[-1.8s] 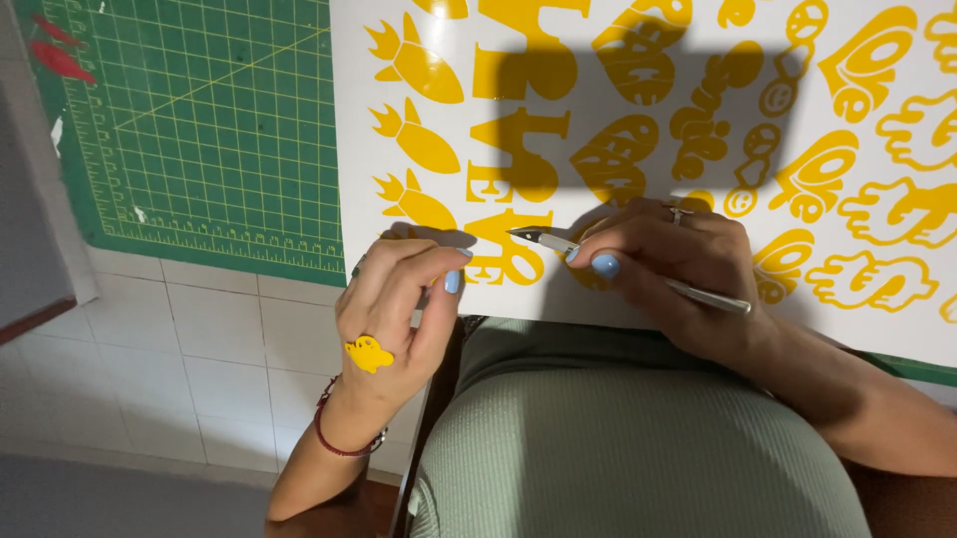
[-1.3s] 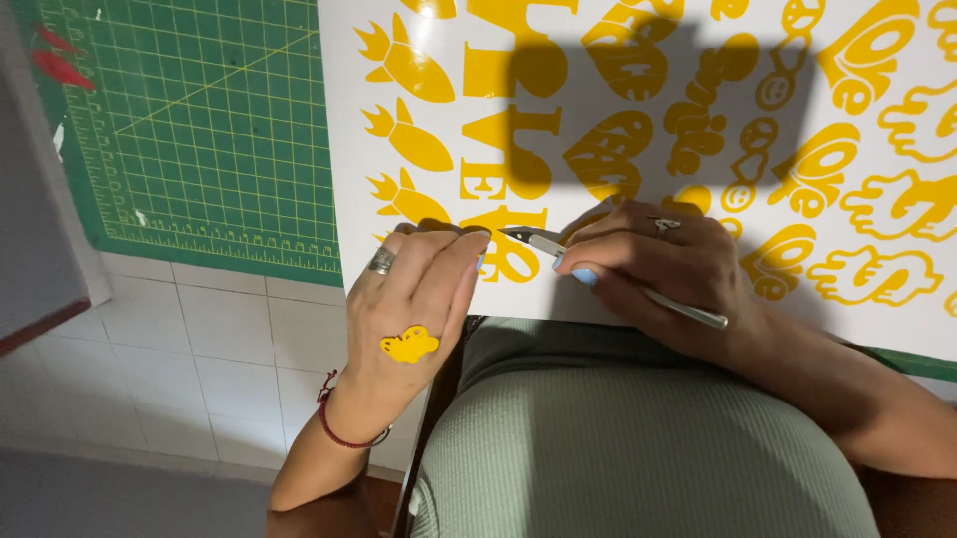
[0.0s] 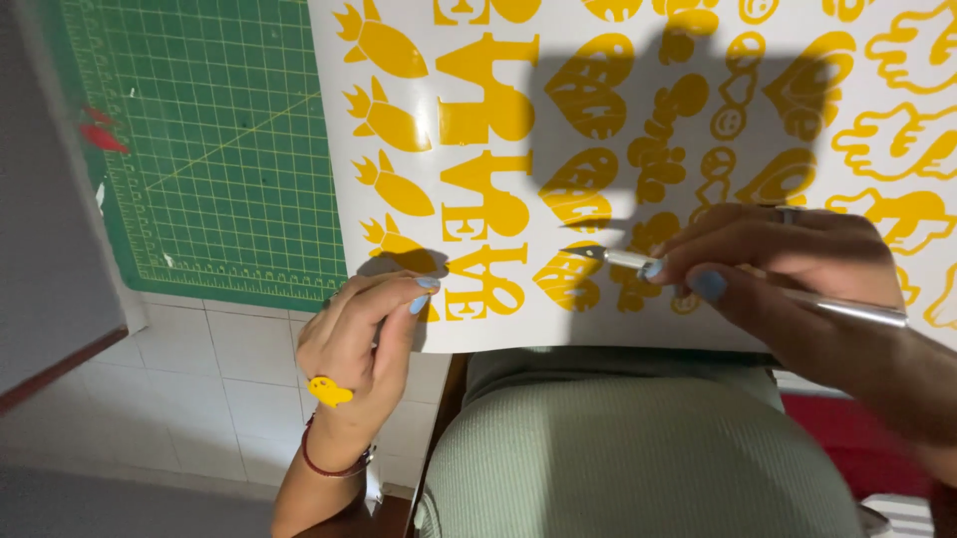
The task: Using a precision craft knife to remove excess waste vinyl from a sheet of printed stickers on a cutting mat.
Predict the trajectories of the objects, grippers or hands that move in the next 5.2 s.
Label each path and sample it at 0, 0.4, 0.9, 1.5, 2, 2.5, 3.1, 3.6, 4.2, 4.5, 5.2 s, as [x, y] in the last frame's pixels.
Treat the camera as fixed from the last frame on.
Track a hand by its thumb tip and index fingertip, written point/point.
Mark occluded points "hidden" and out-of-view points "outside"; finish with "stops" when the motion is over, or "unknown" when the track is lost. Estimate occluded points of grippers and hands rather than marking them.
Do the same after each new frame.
silver craft knife: [733, 284] [654, 248] [643, 216] [687, 254] [636, 271] [722, 262] [663, 260] [678, 273] [587, 401] [579, 341] [635, 330]
small yellow vinyl scrap: hidden hidden hidden [505, 259] [574, 299] [566, 321] [600, 276] [573, 327] [539, 392] [531, 354] hidden
left hand: [401, 298]/[414, 287] [375, 267]/[398, 259] [392, 239]/[416, 233] [484, 270]/[454, 171] [543, 304]/[526, 217] [560, 314]/[512, 236] [584, 373]/[545, 247] [587, 363]/[552, 229] [570, 261]/[584, 181] [579, 267]/[587, 181] [578, 367]/[485, 347]
right hand: [697, 269]/[662, 281] [624, 249]/[589, 246] [623, 214]/[588, 218] [658, 304]/[616, 262] [588, 296]/[595, 286] [653, 293]/[648, 282] [616, 279]/[624, 253] [654, 271]/[647, 277] [569, 422]/[559, 405] [527, 407]/[530, 336] [593, 345]/[551, 346]

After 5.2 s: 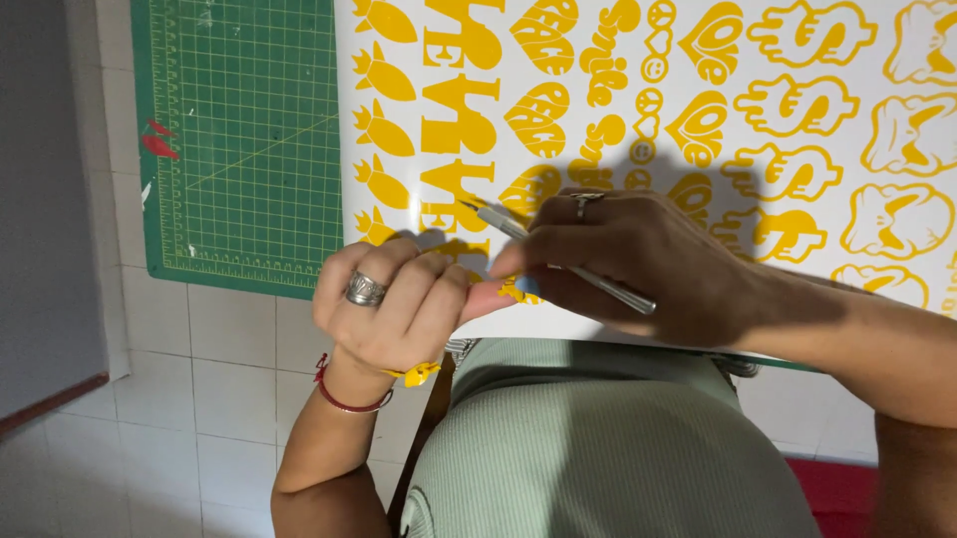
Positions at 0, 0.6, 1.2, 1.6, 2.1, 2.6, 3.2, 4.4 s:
silver craft knife: [559, 257] [530, 287] [539, 170] [560, 192] [581, 206] [577, 205] [581, 196] [546, 197]
left hand: [519, 291]/[449, 283] [476, 204]/[462, 236] [467, 245]/[439, 206] [466, 261]/[427, 205] [456, 252]/[430, 206] [478, 251]/[465, 218] [459, 198]/[459, 202] [400, 198]/[413, 195]
right hand: [530, 272]/[497, 269] [500, 302]/[489, 297] [508, 231]/[491, 180] [553, 209]/[529, 199] [550, 196]/[547, 215] [540, 199]/[543, 211] [551, 189]/[546, 207] [539, 202]/[521, 198]

